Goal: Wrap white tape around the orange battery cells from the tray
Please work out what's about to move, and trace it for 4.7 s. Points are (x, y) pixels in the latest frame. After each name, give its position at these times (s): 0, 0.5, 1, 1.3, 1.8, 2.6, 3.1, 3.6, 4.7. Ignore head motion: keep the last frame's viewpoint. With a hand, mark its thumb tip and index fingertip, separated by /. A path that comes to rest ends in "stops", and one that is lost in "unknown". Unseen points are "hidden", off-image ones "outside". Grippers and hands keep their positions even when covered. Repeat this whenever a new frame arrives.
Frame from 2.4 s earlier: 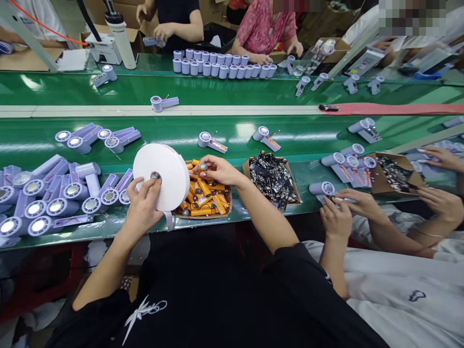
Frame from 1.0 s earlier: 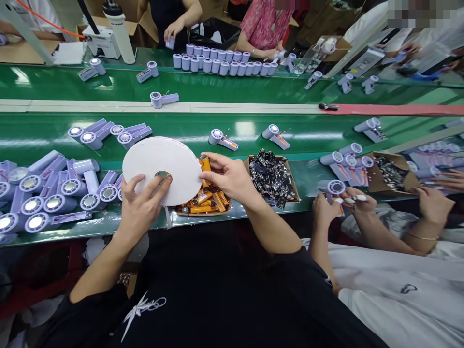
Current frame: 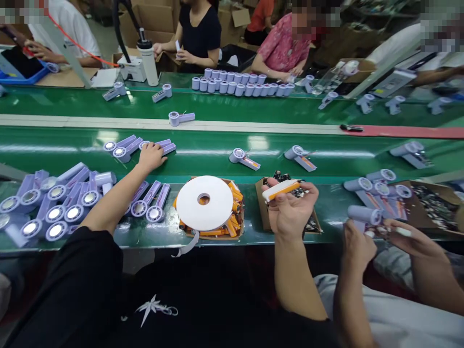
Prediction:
white tape roll: (204, 202) (204, 202) (204, 202) (204, 202) (204, 202) (204, 202) (204, 202) (204, 198) (176, 191)
orange battery cell: (283, 190) (249, 137) (210, 149) (212, 155) hidden hidden (229, 163) (256, 167) (256, 167)
purple handheld fan housing: (160, 151) (203, 157) (201, 158) (205, 157) (209, 158) (222, 152) (225, 160) (248, 166) (248, 166)
left hand: (166, 157)/(164, 153) (202, 162)/(199, 163) (203, 154)/(202, 158) (205, 154)/(203, 156) (206, 148)/(205, 153) (217, 146)/(214, 151) (220, 152)/(219, 151) (184, 223)/(201, 200) (169, 215)/(180, 197)
right hand: (273, 193)/(294, 185) (226, 152)/(229, 135) (208, 160)/(205, 151) (209, 164)/(206, 157) (208, 166)/(206, 163) unknown

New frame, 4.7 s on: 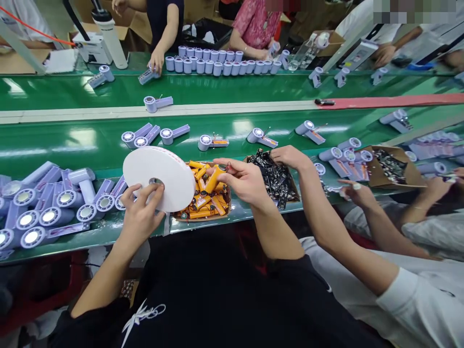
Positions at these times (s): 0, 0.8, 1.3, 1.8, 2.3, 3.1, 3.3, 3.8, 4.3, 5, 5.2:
white tape roll: (158, 180) (168, 180) (181, 184) (180, 185) (180, 185) (180, 185) (180, 185) (180, 185) (175, 188) (165, 183) (160, 184)
orange battery cell: (213, 179) (226, 169) (265, 155) (253, 132) (204, 132) (206, 139) (212, 141) (218, 139) (231, 136) stops
purple handheld fan housing: (174, 133) (174, 133) (174, 133) (194, 135) (196, 135) (200, 137) (205, 139) (211, 132) (223, 134) stops
left hand: (155, 205)/(163, 184) (180, 208)/(177, 182) (190, 166)/(190, 155) (192, 144)/(189, 145) (196, 137)/(195, 140) (205, 136)/(201, 137) (204, 137)/(204, 138) (203, 137)/(203, 132) (169, 217)/(174, 187) (172, 209)/(163, 184) (170, 209)/(161, 183)
right hand: (214, 174)/(210, 162) (220, 169)/(231, 152) (256, 161)/(271, 146) (243, 140)/(253, 129) (203, 141)/(200, 132) (206, 142)/(206, 143) (209, 141)/(208, 141) (211, 140)/(209, 139) (219, 191)/(216, 198) (198, 255)/(205, 255) (217, 196)/(210, 187)

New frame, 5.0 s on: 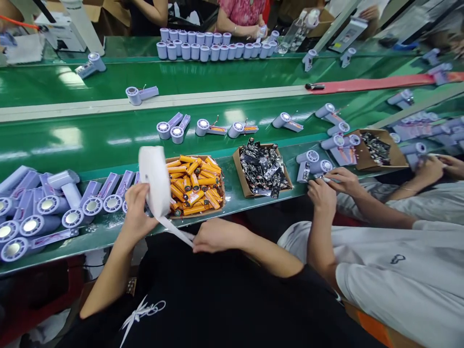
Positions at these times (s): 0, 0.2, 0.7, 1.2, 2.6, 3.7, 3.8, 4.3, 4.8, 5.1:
white tape roll: (154, 182) (149, 183) (160, 183) (177, 183) (184, 198) (183, 195) (175, 187) (135, 173) (159, 186) (156, 187)
orange battery cell: hidden (211, 175) (229, 159) (218, 166) (176, 130) (186, 143) stops
orange battery cell: hidden hidden hidden hidden hidden hidden hidden (185, 160) (204, 152) (203, 160)
purple handheld fan housing: (168, 125) (168, 125) (168, 125) (168, 125) (164, 144) (178, 139) stops
left hand: (165, 208)/(152, 183) (163, 208)/(149, 182) (154, 207)/(166, 187) (177, 209)/(180, 189) (164, 146)/(166, 145) (164, 215)/(183, 194) (169, 208)/(176, 187) (145, 199)/(131, 176) (155, 212)/(154, 187) (152, 213)/(152, 187)
right hand: (194, 252)/(202, 251) (210, 191)/(202, 182) (231, 160)/(223, 144) (222, 159)/(223, 149) (174, 135)/(171, 126) (233, 185)/(226, 185) (206, 220)/(202, 204) (179, 165)/(178, 159) (202, 152)/(202, 143) (191, 158)/(196, 155)

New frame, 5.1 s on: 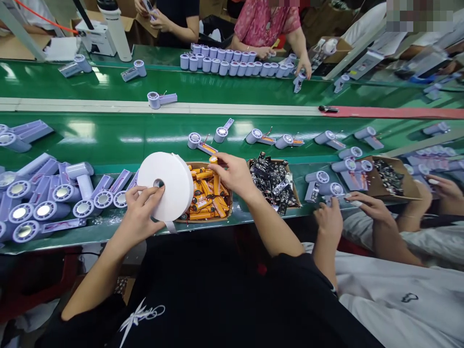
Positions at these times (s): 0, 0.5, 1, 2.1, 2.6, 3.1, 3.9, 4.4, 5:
white tape roll: (165, 187) (180, 188) (161, 189) (191, 184) (200, 185) (200, 185) (196, 181) stops
orange battery cell: (215, 166) (205, 169) (210, 151) (210, 178) (243, 161) (243, 186) (306, 177) (316, 174) (215, 126)
purple handheld fan housing: (223, 130) (223, 130) (223, 130) (223, 130) (223, 130) (223, 130) (223, 130) (257, 118) (195, 138)
left hand: (159, 212)/(164, 186) (172, 224)/(170, 191) (161, 220)/(162, 192) (175, 215)/(183, 195) (184, 218)/(193, 189) (225, 191)/(228, 173) (285, 163)/(274, 164) (246, 128)/(243, 127) (194, 136)/(193, 137)
right hand: (204, 163)/(208, 160) (203, 167)/(212, 160) (221, 142)/(216, 145) (208, 176)/(217, 160) (247, 153)/(234, 153) (225, 188)/(219, 177) (260, 190)/(253, 183) (274, 189)/(270, 178) (210, 133)/(210, 123)

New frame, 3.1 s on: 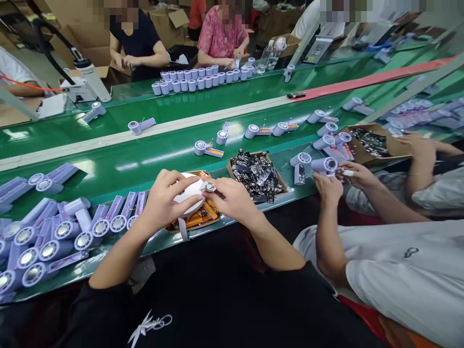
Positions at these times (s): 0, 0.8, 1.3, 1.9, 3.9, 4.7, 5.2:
white tape roll: (186, 195) (183, 193) (183, 193) (183, 193) hidden (154, 202) (158, 194)
orange battery cell: (206, 188) (259, 168) (274, 162) (191, 140) (199, 148) stops
orange battery cell: hidden hidden hidden hidden (195, 211) (205, 181) (199, 180)
purple handheld fan housing: (223, 134) (223, 134) (224, 129) (181, 156) (191, 145) stops
left hand: (200, 195)/(200, 179) (256, 158)/(249, 161) (224, 134)/(222, 134) (179, 152)/(180, 153) unknown
right hand: (205, 192)/(198, 184) (239, 188)/(234, 182) (253, 183)/(251, 174) (190, 147)/(188, 138) (195, 212)/(198, 208) (205, 183)/(207, 180) (196, 188)/(200, 172)

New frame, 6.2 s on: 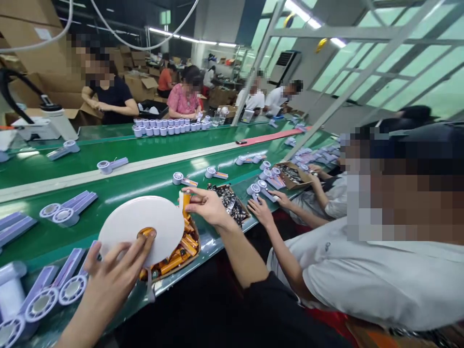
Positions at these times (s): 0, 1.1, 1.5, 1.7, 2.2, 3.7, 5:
white tape roll: (142, 232) (167, 229) (167, 229) (167, 229) (167, 229) (167, 229) (91, 248)
orange battery cell: (186, 204) (226, 209) (172, 174) (162, 174) (160, 179) hidden (170, 198)
purple handheld fan housing: (74, 210) (100, 203) (145, 194) (147, 194) (149, 192) (157, 191) (163, 198)
left hand: (131, 258)/(152, 237) (105, 208)/(107, 208) (148, 201)/(147, 196) (149, 201)/(147, 195) (153, 194)/(151, 191) (165, 205)/(164, 194) (120, 270)/(93, 254)
right hand: (178, 214)/(175, 195) (223, 209)/(231, 199) (172, 184)/(172, 171) (163, 186)/(161, 173) (160, 188)/(157, 179) (163, 197)/(162, 195) (155, 312)/(163, 311)

